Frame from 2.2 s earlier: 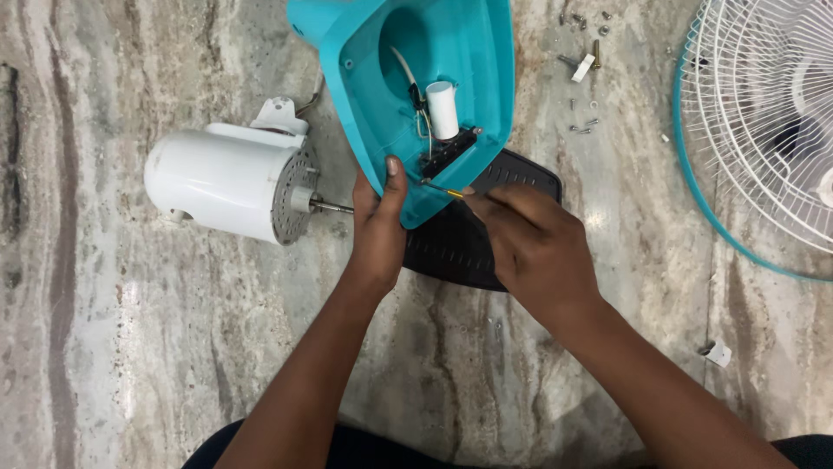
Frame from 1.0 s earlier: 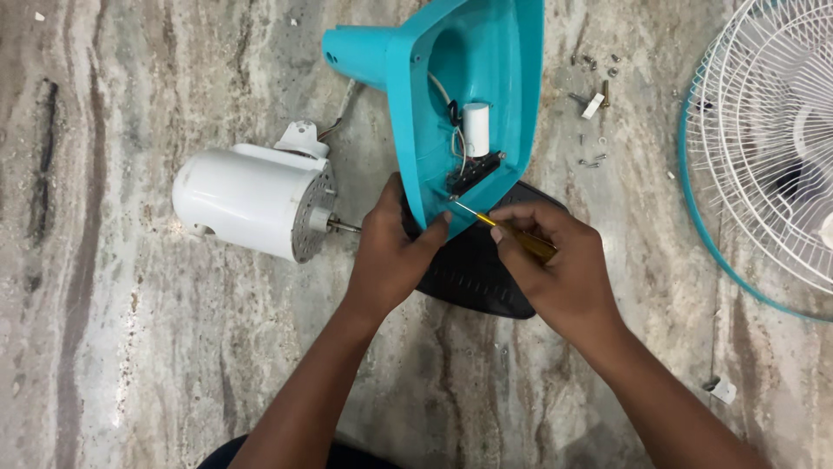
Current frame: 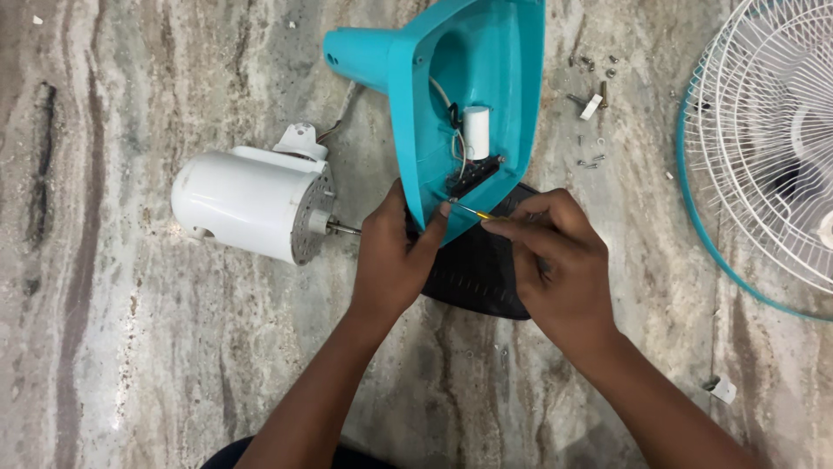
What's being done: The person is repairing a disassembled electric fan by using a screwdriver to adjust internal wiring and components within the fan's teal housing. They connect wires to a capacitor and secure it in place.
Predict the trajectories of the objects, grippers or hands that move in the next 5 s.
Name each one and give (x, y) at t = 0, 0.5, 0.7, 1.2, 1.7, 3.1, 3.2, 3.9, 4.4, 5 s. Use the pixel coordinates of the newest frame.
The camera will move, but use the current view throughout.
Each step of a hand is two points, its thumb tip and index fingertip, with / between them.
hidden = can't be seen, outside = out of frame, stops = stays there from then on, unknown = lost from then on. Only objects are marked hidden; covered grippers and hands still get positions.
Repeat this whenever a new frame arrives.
right hand: (518, 236)/(487, 220) (497, 236)/(490, 223) (497, 238)/(489, 218) (493, 243)/(485, 219) (497, 234)/(489, 228) (491, 244)/(485, 216) (493, 240)/(484, 217) (500, 233)/(492, 221) (491, 239)/(487, 223) (495, 240)/(490, 223)

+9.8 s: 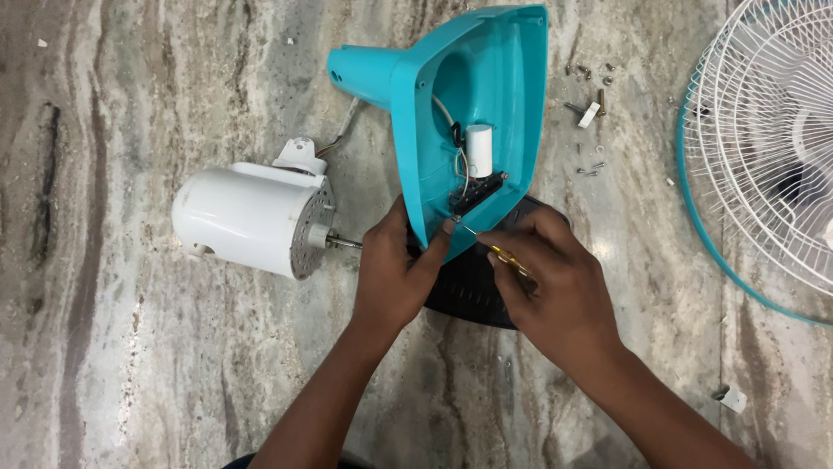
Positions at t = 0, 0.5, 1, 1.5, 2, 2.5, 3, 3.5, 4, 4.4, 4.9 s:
teal fan base housing: (461, 126) (460, 127) (461, 128) (462, 127) (461, 127) (463, 125) (451, 117) (441, 102) (437, 102) (440, 94) (431, 104)
yellow-handled screwdriver: (498, 251) (497, 254) (503, 254) (501, 249) (502, 249) (506, 244) (591, 193) (583, 215) (552, 218) (544, 215) (504, 187)
left hand: (449, 223)/(438, 210) (453, 224)/(437, 209) (445, 231)/(438, 202) (450, 232)/(440, 203) (457, 234)/(433, 201) (461, 228)/(434, 205) (448, 217)/(421, 194) (429, 202)/(398, 184) (428, 212)/(397, 179) (422, 218)/(394, 174) (421, 203)/(391, 172)
right hand: (493, 259)/(483, 235) (489, 260)/(485, 232) (495, 261)/(487, 237) (500, 258)/(483, 228) (494, 261)/(481, 230) (501, 257)/(492, 219) (576, 193)/(570, 193) (561, 206)/(561, 190) (535, 216)/(525, 195) (525, 214)/(525, 203) (486, 189)/(488, 175)

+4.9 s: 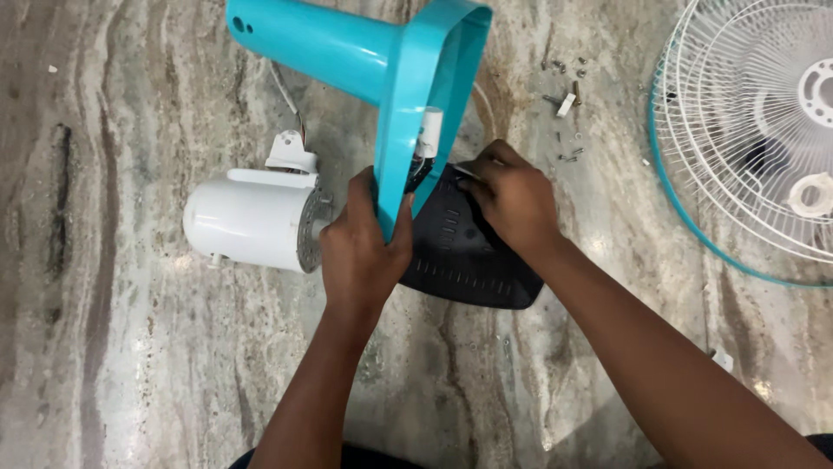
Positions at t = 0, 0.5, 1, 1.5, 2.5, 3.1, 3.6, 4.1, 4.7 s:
teal fan base housing: (409, 103) (397, 97) (395, 99) (400, 90) (405, 98) (389, 92) (419, 115) (419, 123) (418, 126)
yellow-handled screwdriver: (484, 182) (471, 188) (531, 92) (556, 34) (568, 45) (559, 190) (543, 205) stops
left hand: (406, 195)/(376, 167) (399, 192)/(367, 166) (399, 190)/(365, 170) (404, 181)/(371, 161) (407, 183)/(377, 163) (348, 185)/(353, 157) (415, 207)/(401, 187) stops
right hand: (468, 185)/(469, 172) (470, 192)/(475, 187) (513, 107)/(508, 99) (546, 56)/(536, 53) (543, 65)/(538, 58) (560, 220)/(550, 178) (533, 215)/(528, 191) stops

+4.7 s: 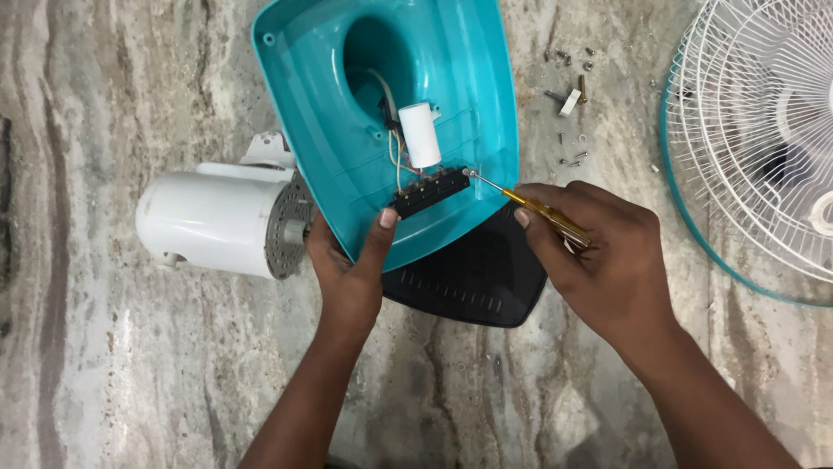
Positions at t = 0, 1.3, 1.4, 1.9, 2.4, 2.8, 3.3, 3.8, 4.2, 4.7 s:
teal fan base housing: (392, 115) (412, 118) (412, 117) (427, 124) (411, 118) (424, 125) (418, 129) (422, 125) (424, 129) (428, 130)
yellow-handled screwdriver: (535, 208) (528, 209) (528, 209) (520, 215) (520, 211) (518, 221) stops
left hand: (388, 211)/(372, 185) (398, 212)/(386, 191) (397, 212)/(385, 191) (405, 217)/(388, 186) (394, 214)/(381, 194) (401, 217)/(386, 189) (398, 217)/(383, 193) (400, 217)/(385, 189) (404, 220)/(383, 184) (406, 218)/(390, 192)
right hand: (528, 219)/(518, 192) (528, 214)/(517, 194) (528, 218)/(515, 194) (526, 226)/(515, 205) (536, 222)/(514, 201) (519, 224)/(508, 203) (518, 229)/(505, 212) (516, 221)/(504, 204) stops

